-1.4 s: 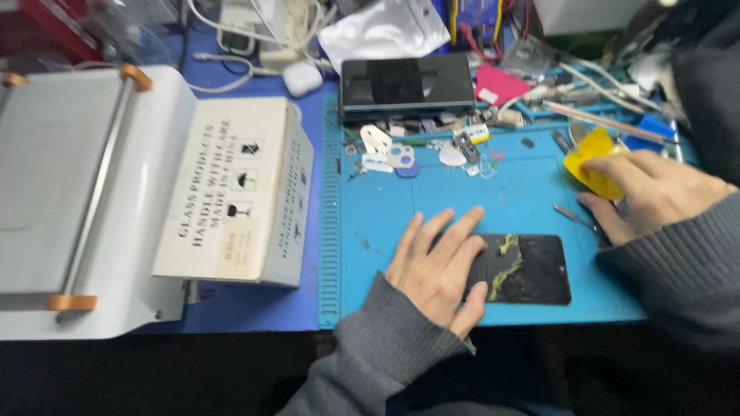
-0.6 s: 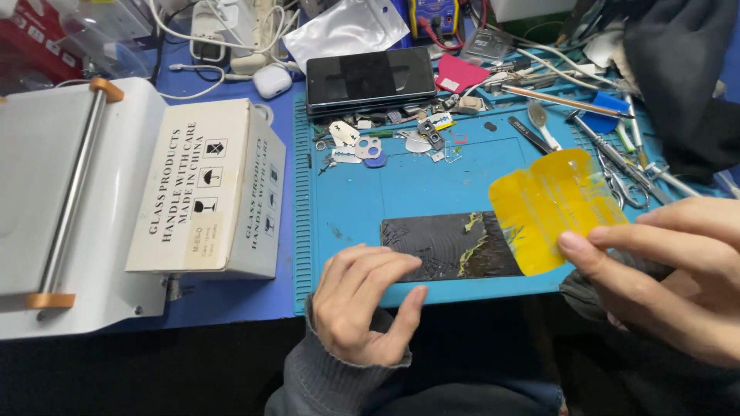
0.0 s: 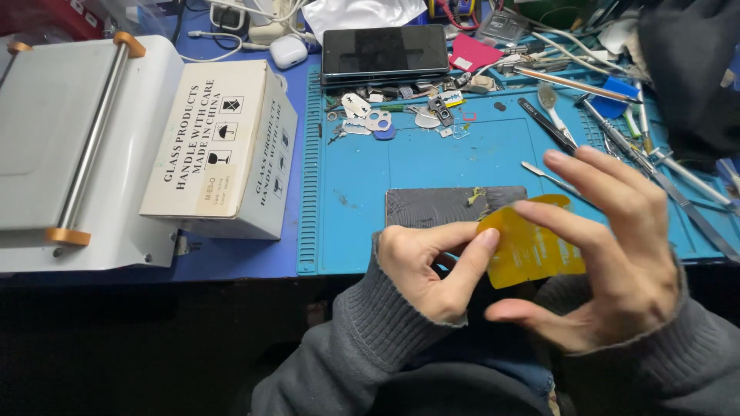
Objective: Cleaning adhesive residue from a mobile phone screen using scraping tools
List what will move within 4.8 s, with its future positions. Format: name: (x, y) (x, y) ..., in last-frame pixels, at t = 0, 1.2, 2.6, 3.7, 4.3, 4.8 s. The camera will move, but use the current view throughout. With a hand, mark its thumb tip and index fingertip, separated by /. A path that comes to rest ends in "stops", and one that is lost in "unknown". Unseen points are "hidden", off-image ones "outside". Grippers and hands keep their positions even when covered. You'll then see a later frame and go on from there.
yellow plastic scraper card: (532, 243) (511, 262) (557, 217) (528, 216) (523, 215) (522, 218)
left hand: (490, 235)/(497, 245) (472, 236)/(483, 252) (421, 210)/(426, 195) (458, 249)/(437, 181) stops
right hand: (491, 318)/(527, 204) (481, 257)/(494, 250) (533, 209)/(535, 210) (514, 220)/(495, 208) (508, 212)/(495, 206) (505, 216)/(494, 209)

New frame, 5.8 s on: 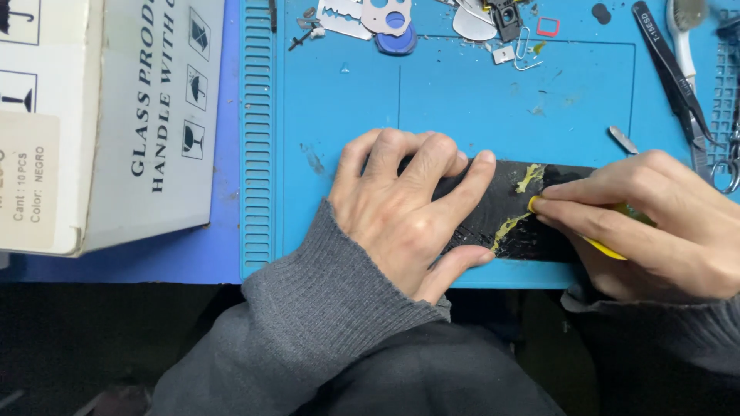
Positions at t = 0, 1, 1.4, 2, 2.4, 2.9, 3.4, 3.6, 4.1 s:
yellow plastic scraper card: (584, 229) (583, 231) (600, 233) (584, 234) (600, 236) (599, 240) (597, 236) (594, 236) (576, 235)
right hand: (552, 217)/(532, 202) (544, 205)/(535, 201) (566, 219)/(549, 204) (550, 211)/(538, 205) (565, 216)/(549, 209) (560, 220)/(546, 214) (562, 224)/(547, 208) (551, 216)/(544, 210) (538, 209)/(534, 206)

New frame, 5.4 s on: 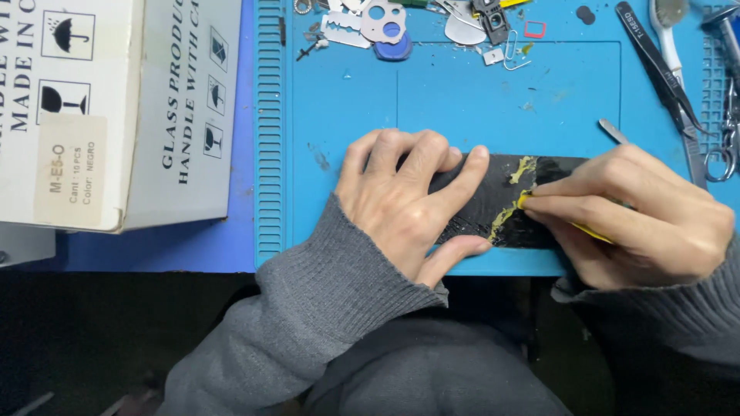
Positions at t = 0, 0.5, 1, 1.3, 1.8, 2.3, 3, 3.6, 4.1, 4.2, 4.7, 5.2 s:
yellow plastic scraper card: (570, 222) (558, 222) (558, 221) (557, 221) (555, 223) (553, 221) (576, 223) (555, 226) (555, 227) (560, 225) (550, 223) (548, 220)
right hand: (540, 213)/(530, 199) (521, 197)/(517, 197) (526, 200)/(518, 194) (530, 203)/(518, 199) (526, 202)/(516, 197) (515, 200)/(514, 199) (539, 203)/(527, 198) (519, 201)/(516, 201) (525, 204)/(515, 203) (525, 208)/(521, 204) (516, 202)/(509, 200) (518, 200)/(514, 196)

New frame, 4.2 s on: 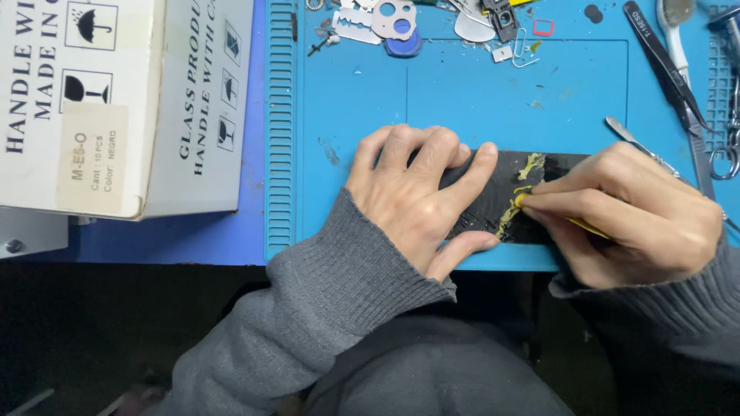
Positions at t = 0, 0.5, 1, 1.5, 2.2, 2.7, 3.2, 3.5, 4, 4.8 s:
yellow plastic scraper card: (569, 220) (559, 218) (557, 214) (558, 215) (593, 208) (597, 208) (598, 207) (595, 204) (598, 204) (714, 220)
right hand: (534, 203)/(530, 199) (525, 197)/(518, 195) (526, 195)/(522, 192) (526, 198)/(524, 188) (552, 193)/(547, 185) (556, 193)/(555, 187) (556, 192)/(551, 184) (556, 188)/(553, 180) (560, 184)/(555, 181) (661, 218)/(730, 223)

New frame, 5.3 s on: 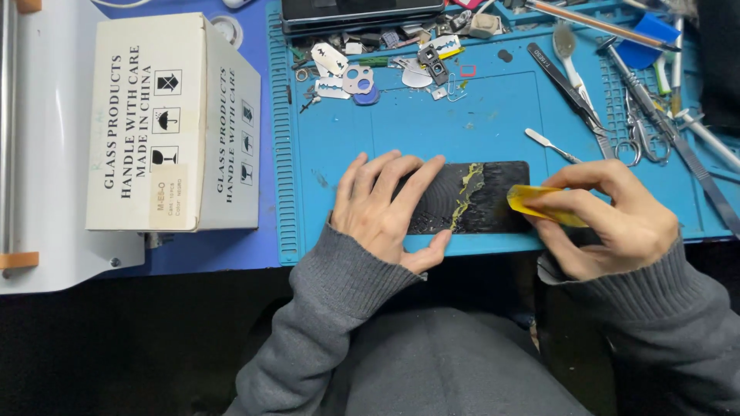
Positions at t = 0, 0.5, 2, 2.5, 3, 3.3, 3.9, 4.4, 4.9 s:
yellow plastic scraper card: (549, 206) (524, 200) (502, 194) (486, 193) (476, 194) (485, 190) (479, 192) stops
right hand: (535, 206)/(532, 193) (493, 205)/(495, 186) (499, 185)/(495, 190) (486, 188)/(480, 189) (471, 188)/(475, 192) (477, 187)/(475, 184) (478, 192)/(480, 195) (472, 193)/(480, 198) (473, 190)/(482, 201)

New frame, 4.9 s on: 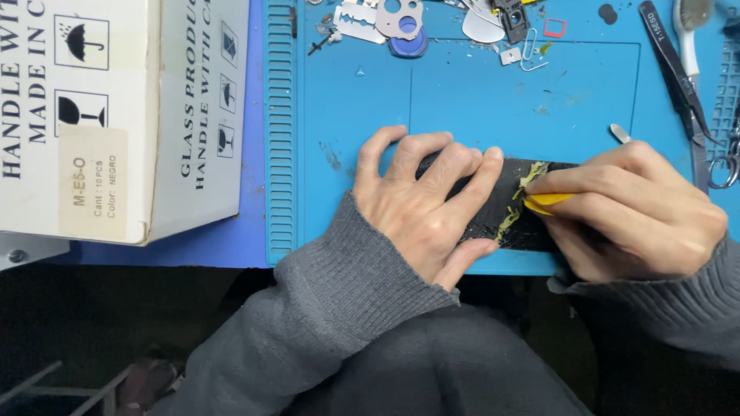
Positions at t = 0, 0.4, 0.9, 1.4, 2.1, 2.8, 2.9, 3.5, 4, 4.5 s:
yellow plastic scraper card: (552, 203) (569, 207) (569, 205) (560, 206) (549, 205) (576, 205) (551, 204) (565, 198) (565, 194) (575, 198)
right hand: (552, 201)/(553, 212) (568, 204)/(559, 207) (573, 199)/(568, 207) (565, 203)/(563, 210) (546, 196)/(545, 206) (575, 201)/(567, 203) (553, 201)/(550, 207) (566, 197)/(557, 199) (566, 185)/(551, 192) (570, 196)/(562, 194)

